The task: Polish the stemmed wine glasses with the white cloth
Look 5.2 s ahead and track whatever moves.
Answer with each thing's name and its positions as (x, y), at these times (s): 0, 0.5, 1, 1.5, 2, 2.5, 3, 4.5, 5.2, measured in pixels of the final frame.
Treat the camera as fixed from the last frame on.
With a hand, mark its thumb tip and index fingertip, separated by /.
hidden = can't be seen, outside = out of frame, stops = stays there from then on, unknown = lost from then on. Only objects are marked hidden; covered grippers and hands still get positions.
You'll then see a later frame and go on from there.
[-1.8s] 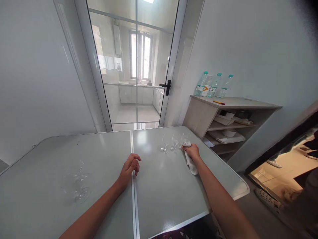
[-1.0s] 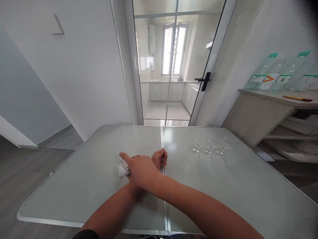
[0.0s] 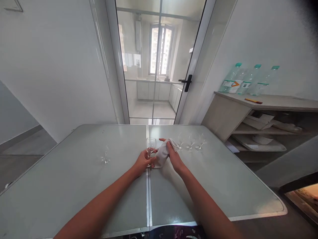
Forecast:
white cloth: (163, 155) (164, 156) (169, 151) (166, 158) (166, 155) (165, 156) (166, 154) (162, 150) (158, 152)
clear stemmed wine glass: (151, 150) (145, 150) (149, 148) (160, 162) (161, 160) (160, 158) (159, 157) (153, 151) (154, 158)
left hand: (157, 159)/(155, 154) (150, 152)/(149, 153) (151, 151)/(151, 151) (161, 169)/(158, 165) (159, 164)/(157, 161) (159, 163)/(153, 168) (158, 162)/(157, 160) (152, 153)/(153, 158) (156, 165)/(155, 167)
right hand: (170, 142)/(161, 140) (169, 153)/(168, 149) (178, 143)/(177, 143) (167, 154)/(162, 143) (164, 150)/(159, 147) (167, 156)/(159, 149) (168, 146)/(162, 144) (171, 144)/(160, 141) (156, 157)/(155, 159)

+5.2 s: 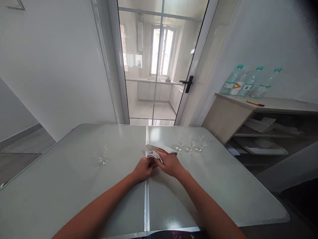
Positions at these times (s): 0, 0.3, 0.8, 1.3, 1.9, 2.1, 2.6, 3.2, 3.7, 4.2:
white cloth: (158, 153) (165, 153) (165, 149) (158, 152) (155, 157) (167, 150) (151, 170) (157, 163) (160, 168) (162, 168)
clear stemmed wine glass: (154, 158) (159, 157) (156, 158) (155, 156) (153, 153) (167, 144) (150, 152) (151, 152) (152, 152) (154, 154)
left hand: (156, 165)/(155, 168) (157, 161)/(153, 167) (158, 162)/(154, 167) (155, 156)/(155, 160) (155, 163)/(158, 165) (152, 153)/(154, 149) (149, 152)/(148, 144) (151, 153)/(151, 145) (149, 154)/(149, 143) (153, 157)/(150, 144)
right hand: (156, 158)/(155, 160) (171, 144)/(162, 145) (157, 161)/(152, 156) (164, 151)/(153, 152) (161, 162)/(155, 151) (165, 151)/(165, 149) (150, 168)/(151, 165) (157, 162)/(158, 162) (160, 156)/(157, 158) (161, 157)/(160, 158)

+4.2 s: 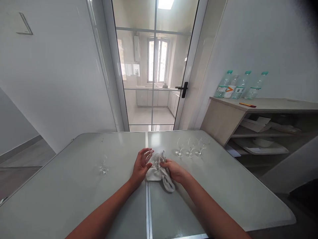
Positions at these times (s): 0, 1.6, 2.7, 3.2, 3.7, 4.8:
white cloth: (162, 174) (209, 174) hidden hidden (149, 162) (155, 182)
clear stemmed wine glass: (152, 160) (195, 154) (199, 157) stops
clear stemmed wine glass: (103, 165) (103, 165) (103, 165) (103, 165) (128, 156) (135, 150)
left hand: (151, 163)/(148, 151) (150, 159)/(151, 158) (152, 161)/(149, 172) unknown
right hand: (160, 163)/(160, 164) (198, 160)/(200, 162) unknown

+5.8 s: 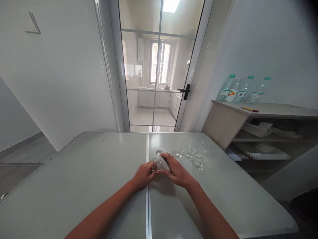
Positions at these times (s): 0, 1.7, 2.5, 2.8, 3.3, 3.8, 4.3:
white cloth: (162, 162) (163, 175) (161, 165) (161, 170) (159, 170) (166, 163) (161, 171)
clear stemmed wine glass: (157, 164) hidden (158, 169) (157, 171) (157, 173) (157, 171) (154, 166)
right hand: (160, 171)/(159, 158) (162, 167)/(158, 166) (159, 169)/(156, 165) (160, 174)/(154, 166) (162, 170)/(157, 167) (164, 164)/(163, 157) (158, 162)/(159, 151)

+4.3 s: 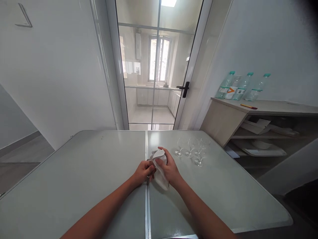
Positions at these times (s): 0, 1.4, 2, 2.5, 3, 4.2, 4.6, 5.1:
white cloth: (160, 169) (159, 166) (158, 174) (153, 173) (157, 168) (159, 162) (154, 170) (154, 170)
clear stemmed wine glass: (153, 163) (154, 160) (150, 158) (150, 158) (151, 157) (151, 156) (149, 157) (148, 157)
left hand: (154, 166)/(152, 174) (156, 165)/(155, 172) (154, 165)/(150, 156) (145, 155)/(150, 152) (150, 158)/(151, 151) (147, 157)/(150, 149) (144, 155)/(149, 149) (144, 155)/(149, 149)
right hand: (157, 160)/(158, 149) (162, 154)/(156, 154) (156, 163)/(153, 165) (154, 168)/(154, 167) (157, 165)/(157, 155) (159, 162)/(158, 159) (157, 169)/(157, 166) (157, 169)/(156, 165)

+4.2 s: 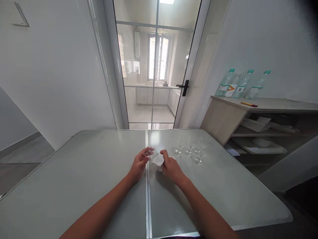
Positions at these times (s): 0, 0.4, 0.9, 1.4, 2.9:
white cloth: (159, 161) (154, 169) (154, 169) (162, 167) (184, 163)
clear stemmed wine glass: (152, 155) (149, 156) (149, 157) (151, 156) (185, 151)
left hand: (147, 156)/(150, 148) (144, 154)/(149, 148) (144, 155)/(149, 149) (147, 158)/(147, 147) (156, 166)/(161, 159)
right hand: (159, 161)/(159, 158) (157, 169)/(157, 166) (157, 168)/(157, 164) (163, 160)/(165, 157) (183, 159)/(184, 162)

